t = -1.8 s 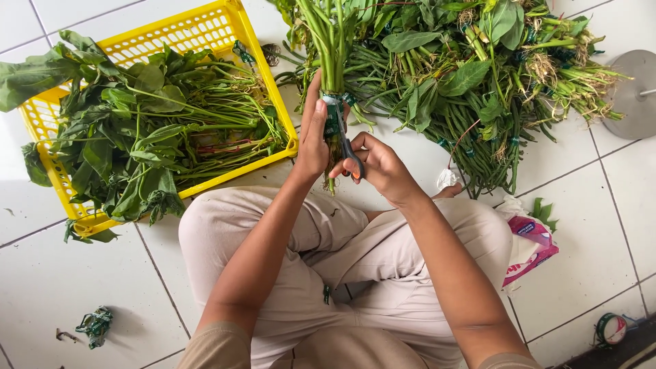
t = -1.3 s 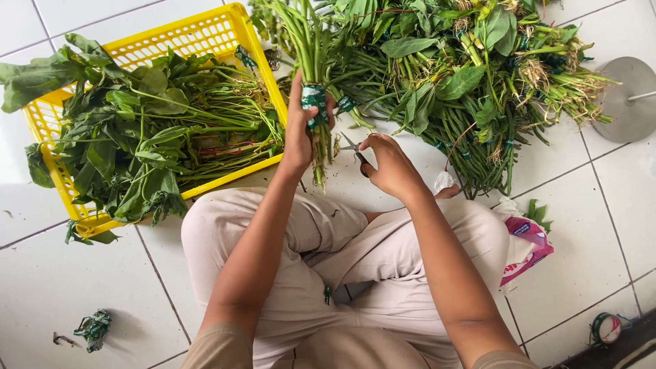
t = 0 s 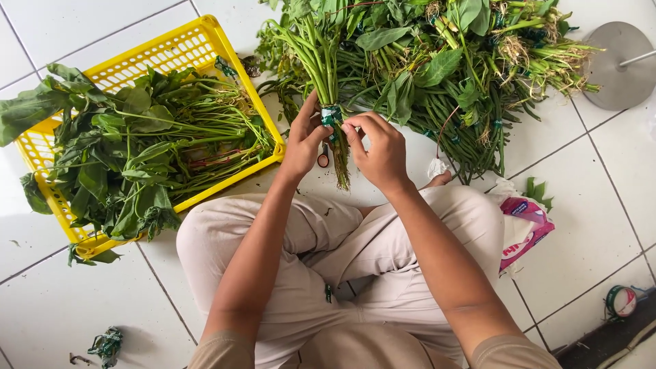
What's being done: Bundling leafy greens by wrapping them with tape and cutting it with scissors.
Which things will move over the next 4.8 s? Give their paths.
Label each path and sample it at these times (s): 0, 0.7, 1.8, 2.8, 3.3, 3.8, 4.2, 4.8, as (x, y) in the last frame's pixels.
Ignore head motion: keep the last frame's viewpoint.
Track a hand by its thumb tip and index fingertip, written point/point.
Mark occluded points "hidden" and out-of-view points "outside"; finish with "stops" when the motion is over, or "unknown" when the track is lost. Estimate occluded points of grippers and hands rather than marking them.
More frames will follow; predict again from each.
bunch of leafy green stems: (324, 82) (324, 86) (325, 88) (303, 101) (277, 95) (281, 93) (304, 91) (395, 149)
wide green printed tape piece: (330, 115) (333, 118) (341, 119) (363, 111) (384, 103) (356, 101) (376, 122) (477, 234)
crumpled green printed tape piece: hidden hidden hidden hidden (300, 122) (303, 120) (317, 113) (385, 172)
left hand: (327, 130)/(319, 90) (315, 134)/(321, 87) (342, 138)/(329, 84) (340, 137)/(320, 124) (300, 100)/(299, 106) (296, 105)/(303, 97) (322, 118)/(312, 91) (396, 178)/(399, 146)
right hand: (346, 124)/(344, 125) (357, 120)/(349, 122) (366, 111)/(359, 126) (391, 104)/(383, 113) (405, 94)/(396, 105) (378, 107)/(371, 102) (387, 118)/(400, 114) (485, 242)/(491, 230)

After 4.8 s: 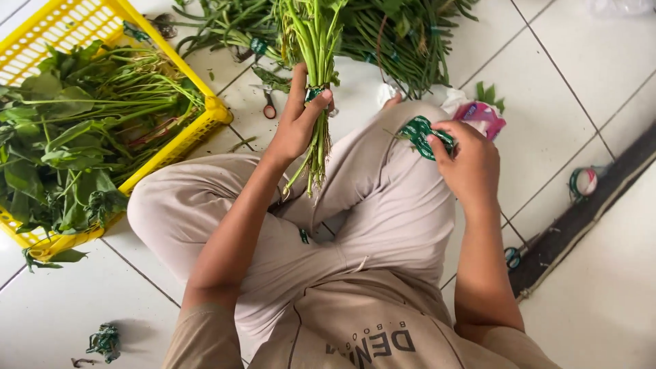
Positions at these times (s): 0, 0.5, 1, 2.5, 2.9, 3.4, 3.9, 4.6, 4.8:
bunch of leafy green stems: (318, 67) (299, 66) (249, 58) (259, 46) (251, 59) (246, 70) (242, 68) (218, 72) (202, 82)
crumpled green printed tape piece: (316, 94) (309, 97) (261, 85) (283, 86) (278, 96) (281, 103) (273, 101) (266, 88) (264, 87)
left hand: (326, 96)/(323, 63) (307, 107)/(290, 62) (265, 88)/(248, 59) (274, 86)/(265, 80) (256, 87)/(265, 81) (243, 83)/(264, 80) (268, 86)/(274, 81) (259, 84)/(260, 80) (258, 80)/(253, 78)
right hand: (433, 142)/(435, 128) (372, 140)/(374, 133) (270, 106)/(269, 86) (292, 79)/(271, 79) (270, 96)/(261, 87) (273, 96)/(262, 95) (266, 83)/(262, 96) (276, 67)/(274, 75) (278, 76)/(275, 79)

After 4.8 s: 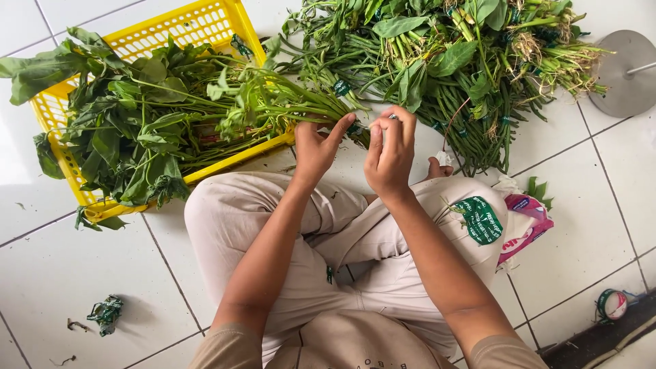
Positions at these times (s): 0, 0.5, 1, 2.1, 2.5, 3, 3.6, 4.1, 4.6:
bunch of leafy green stems: (297, 105) (279, 96) (292, 94) (301, 97) (308, 86) (290, 90) (292, 91) (297, 84) (299, 90)
small black and orange scissors: hidden (329, 139) (329, 139) (329, 139) (331, 152) (323, 169) hidden hidden hidden
crumpled green printed tape piece: (355, 128) (327, 96) (319, 120) (301, 131) (313, 125) (298, 127) (302, 127) (306, 118) (307, 122)
left hand: (348, 119)/(341, 114) (314, 91)/(312, 93) (301, 103)/(309, 105) (297, 116)/(318, 101) (304, 114)/(316, 85) (288, 110)/(305, 94) (302, 117)/(311, 91) (277, 98)/(313, 89) (275, 104)/(315, 85)
right hand: (377, 126)/(371, 127) (302, 187)/(308, 189) (367, 124)/(369, 122) (337, 158)/(354, 141) (334, 154)/(361, 139) (344, 162)/(360, 147) (349, 157)/(344, 137) (375, 156)/(333, 168) (341, 174)/(323, 175)

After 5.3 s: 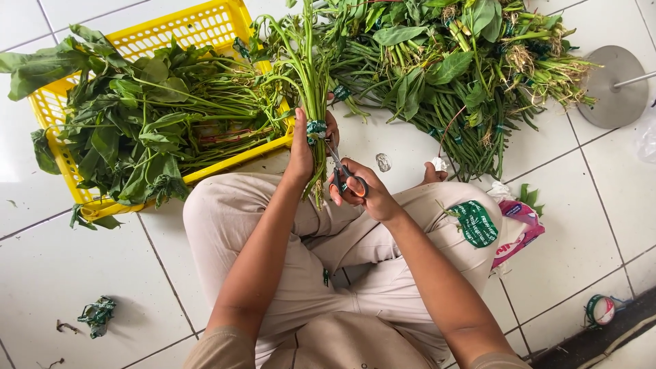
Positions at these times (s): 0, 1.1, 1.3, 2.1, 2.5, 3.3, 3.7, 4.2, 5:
bunch of leafy green stems: (313, 96) (331, 97) (330, 98) (323, 99) (311, 98) (325, 111) (336, 116) stops
small black and orange scissors: (342, 173) (342, 171) (340, 171) (338, 167) (341, 157) hidden hidden hidden (392, 164)
crumpled green printed tape piece: (317, 129) (331, 134) (331, 134) (322, 134) (325, 127) (347, 145) (354, 147) (360, 148) hidden
left hand: (290, 109)/(330, 93) (319, 112)/(347, 110) (319, 112)/(348, 112) (309, 110)/(339, 109) (321, 117)/(325, 109) (345, 131)/(339, 141) (355, 136)/(345, 150) (352, 143)/(358, 141) (364, 137)/(341, 154)
right hand: (348, 177)/(333, 180) (334, 179)/(338, 173) (331, 182)/(338, 174) (329, 182)/(336, 174) (338, 170)/(349, 161) (358, 151)/(353, 154) (361, 147)/(358, 150) (371, 145)/(364, 147) (360, 144)/(347, 171)

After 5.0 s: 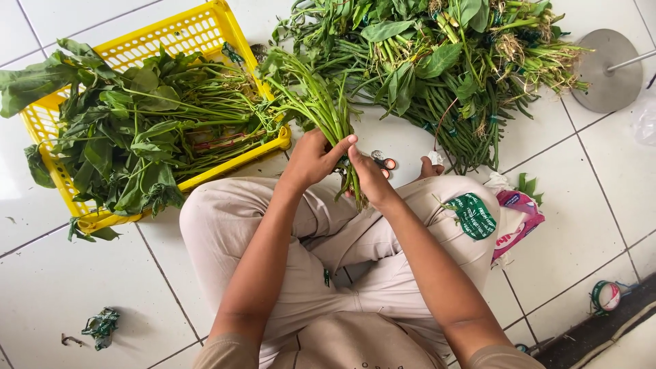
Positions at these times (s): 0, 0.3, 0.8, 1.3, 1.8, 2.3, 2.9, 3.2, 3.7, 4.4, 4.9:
bunch of leafy green stems: (328, 115) (329, 119) (352, 116) (368, 114) (385, 111) (373, 119) (378, 119) (380, 118) (396, 120) (357, 123) (363, 118)
crumpled green printed tape piece: hidden hidden (345, 148) (344, 146) (348, 143) (338, 152) (356, 149) (356, 147) (335, 129) hidden hidden
left hand: (353, 137)/(332, 156) (341, 135)/(309, 159) (348, 151)/(336, 154) (339, 153)/(327, 160) (334, 153)/(324, 157) (350, 159)/(349, 149) (349, 159)/(352, 158) (348, 156)/(349, 158) (314, 129)/(325, 128) (334, 136)/(334, 149) (350, 136)/(346, 149)
right hand: (350, 145)/(339, 172) (332, 157)/(341, 184) (357, 134)/(356, 157) (369, 130)/(364, 152) (385, 126)/(379, 141) (362, 143)/(364, 145) (361, 145)/(365, 142) (363, 145)/(366, 141) (382, 140)/(379, 141) (357, 155)/(349, 149) (363, 145)/(354, 139)

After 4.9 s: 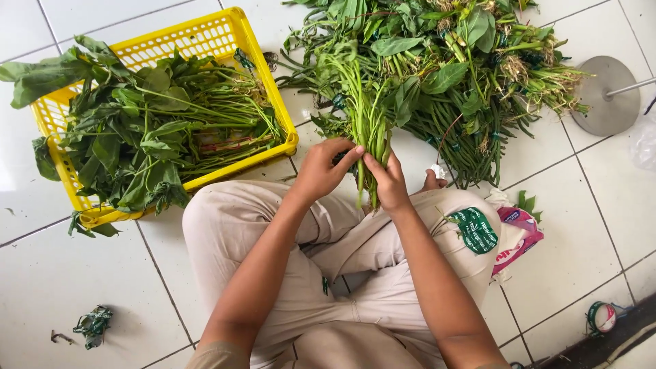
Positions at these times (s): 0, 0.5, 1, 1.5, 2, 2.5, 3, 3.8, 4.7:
bunch of leafy green stems: (369, 128) (375, 127) (272, 91) (163, 103) (168, 111) stops
wide green printed tape piece: (476, 230) (476, 230) (476, 230) (476, 230) (476, 230) (476, 230) (471, 236) (463, 246) (334, 144)
crumpled green printed tape piece: hidden (340, 171) (303, 152) (259, 130) (204, 102) (342, 173) (454, 231) (478, 232) (338, 137)
left hand: (360, 145)/(355, 157) (334, 146)/(343, 163) (216, 132)/(251, 165) (164, 128)/(171, 157) (208, 137)/(186, 87) (327, 177)/(337, 164) (441, 238)/(457, 227) (459, 227)/(471, 219) (335, 147)/(331, 140)
right hand: (371, 154)/(363, 148) (363, 160)/(365, 154) (259, 177)/(261, 155) (191, 134)/(175, 90) (267, 152)/(263, 146) (350, 180)/(346, 177) (468, 228)/(469, 223) (478, 241)/(493, 227) (357, 139)/(359, 136)

